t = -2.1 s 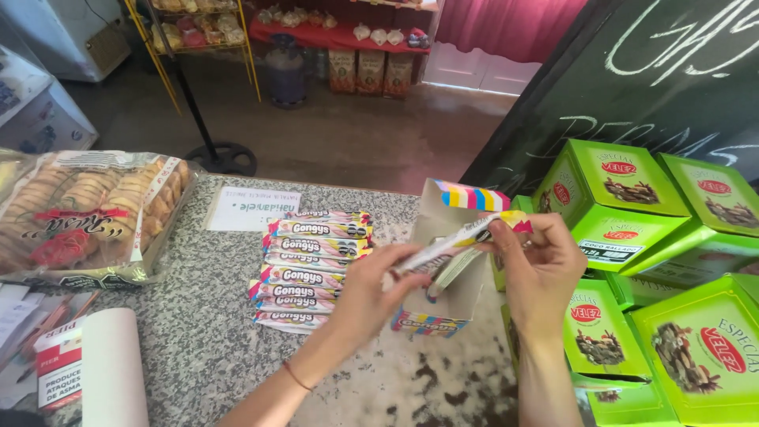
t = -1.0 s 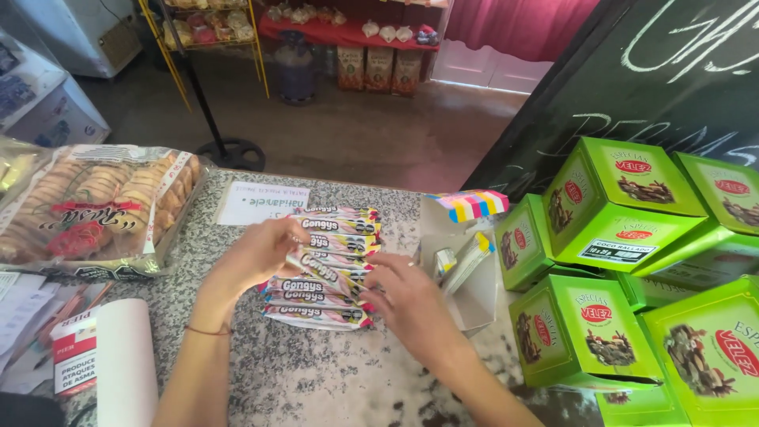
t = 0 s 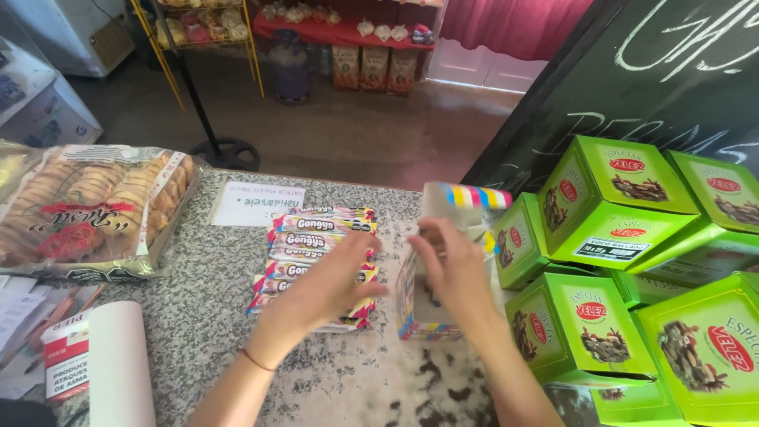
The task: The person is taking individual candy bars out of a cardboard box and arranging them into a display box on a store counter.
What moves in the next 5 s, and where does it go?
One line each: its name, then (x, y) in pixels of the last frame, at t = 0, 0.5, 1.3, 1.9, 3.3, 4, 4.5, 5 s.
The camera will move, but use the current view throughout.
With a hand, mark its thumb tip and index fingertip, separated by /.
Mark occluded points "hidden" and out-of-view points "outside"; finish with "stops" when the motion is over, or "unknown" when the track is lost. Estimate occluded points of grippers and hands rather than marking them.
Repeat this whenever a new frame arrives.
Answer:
Gongys candy bar: (484, 247) (449, 286) (449, 284) (454, 257) (425, 232) (426, 239) (419, 245) (413, 237)
green Velez spice box: (614, 202) (614, 202) (614, 202) (614, 202) (614, 202) (611, 202) (480, 179) (416, 223)
left hand: (382, 292)/(382, 251) (452, 330)/(432, 235) (443, 329)/(422, 222) (419, 286)/(423, 234) (419, 272)/(410, 259) (426, 279)/(409, 271) (415, 288)/(397, 286) (413, 270)/(396, 262)
right hand: (407, 240)/(415, 228) (440, 270)/(429, 260) (445, 270)/(440, 263) (461, 264)/(456, 263) (474, 237)/(499, 178) (568, 219)/(657, 208) (475, 208)/(536, 185) (457, 243)/(463, 191)

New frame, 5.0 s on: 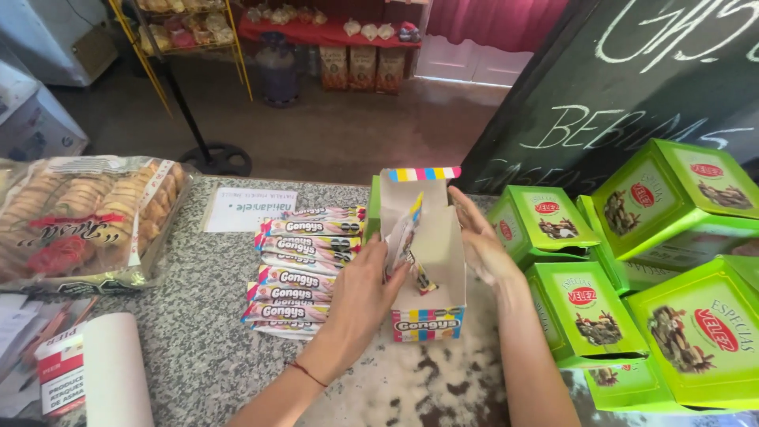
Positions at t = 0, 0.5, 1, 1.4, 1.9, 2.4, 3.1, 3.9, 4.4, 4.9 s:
striped Gongys cardboard display box: (425, 259) (454, 284) (446, 288) (446, 288) (446, 288) (446, 288) (446, 288) (453, 268) (450, 260) (431, 234)
Gongys candy bar: (404, 235) (420, 250) (428, 230) (328, 230) (355, 267) (283, 186) (289, 229) (303, 236) (310, 236) (310, 236)
Gongys candy bar: (421, 275) (421, 275) (421, 275) (421, 275) (421, 275) (421, 275) (421, 275) (422, 262) (422, 257) (413, 239)
left hand: (406, 268)/(389, 260) (434, 286)/(414, 272) (403, 286)/(405, 271) (294, 274)/(287, 269) (324, 302)/(341, 282) (283, 230)/(272, 218) (289, 240)/(307, 231) (339, 262)/(345, 238) (370, 264)/(394, 220) (368, 260)/(382, 207)
right hand: (448, 239)/(452, 187) (537, 196)/(526, 168) (526, 243)/(573, 197) (493, 242)/(532, 214) (416, 267)/(410, 249) (427, 248)/(422, 231) (434, 269)/(429, 259) (425, 267)/(423, 247) (427, 267)/(409, 250) (409, 249)/(400, 229)

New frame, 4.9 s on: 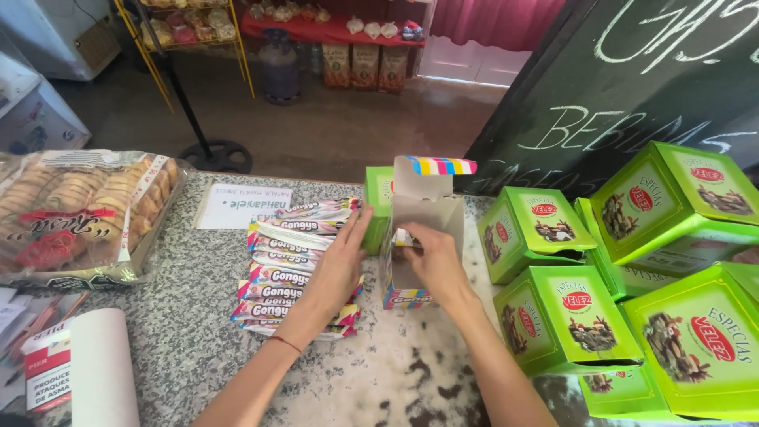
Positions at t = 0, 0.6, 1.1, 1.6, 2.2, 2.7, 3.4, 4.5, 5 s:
striped Gongys cardboard display box: (425, 235) (425, 240) (425, 240) (425, 240) (425, 240) (425, 240) (427, 238) (411, 8) (390, 30)
Gongys candy bar: (403, 240) (439, 231) (420, 232) (403, 254) (342, 208) (311, 241) (290, 317) (272, 296) (272, 296)
left hand: (361, 260)/(375, 206) (401, 258)/(399, 225) (373, 266)/(381, 239) (389, 294)/(376, 270) (377, 254)/(342, 225) (293, 226)/(295, 208) (273, 263)/(259, 242) (335, 276)/(318, 207) (328, 272)/(306, 206)
right hand: (402, 249)/(394, 229) (446, 228)/(462, 207) (457, 211)/(436, 215) (429, 219)/(414, 225) (350, 282)/(358, 232) (405, 253)/(399, 225) (442, 299)/(429, 296) (416, 52)/(414, 41) (403, 73)/(408, 61)

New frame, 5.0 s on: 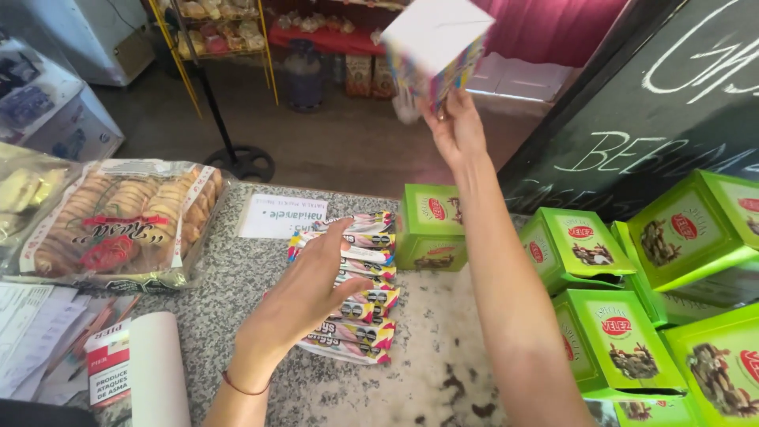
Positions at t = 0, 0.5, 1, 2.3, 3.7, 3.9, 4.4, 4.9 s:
striped Gongys cardboard display box: (435, 53) (421, 170) (441, 267) (466, 332) (469, 376) (482, 374) (457, 353) (461, 350)
left hand: (374, 288)/(353, 222) (361, 233)/(330, 217) (403, 256)/(405, 215) (450, 291)/(441, 276) (431, 339)/(454, 342) (455, 374)/(471, 344) (446, 299)/(449, 289) (450, 296)/(452, 287)
right hand: (444, 94)/(449, 83) (449, 246)/(428, 245) (442, 351)/(443, 341) (510, 258)/(524, 245) (526, 372)/(451, 349) (502, 375)/(476, 353) (460, 304)/(457, 295) (460, 300)/(452, 289)

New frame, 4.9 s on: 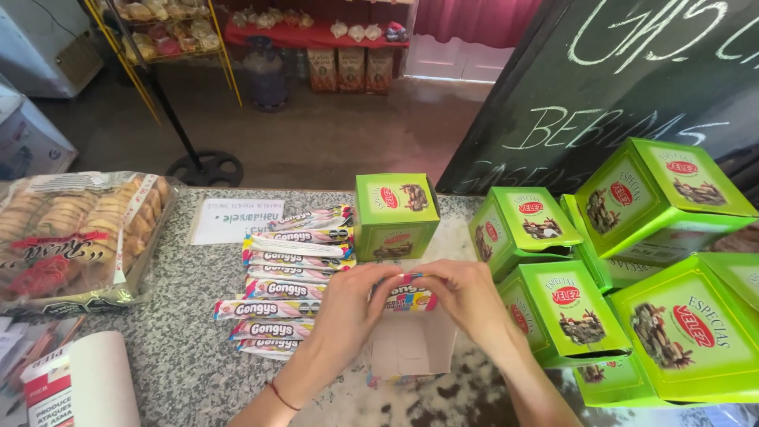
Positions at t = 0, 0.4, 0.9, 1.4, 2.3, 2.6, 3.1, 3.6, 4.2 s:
striped Gongys cardboard display box: (413, 332) (412, 329) (411, 327) (413, 327) (408, 326) (410, 327) (410, 325) (416, 304) (424, 293)
left hand: (402, 281)/(405, 272) (400, 280)/(407, 273) (403, 279)/(406, 271) (401, 310)/(411, 265) (368, 293)/(399, 261) (368, 290)/(395, 260) (385, 264)/(386, 267) (398, 276)/(393, 234) (374, 269)/(365, 224)
right hand: (413, 284)/(405, 273) (419, 280)/(407, 267) (416, 290)/(410, 266) (414, 296)/(405, 268) (429, 276)/(407, 244) (438, 277)/(406, 246) (425, 301)/(405, 238) (447, 262)/(427, 248) (460, 252)/(451, 219)

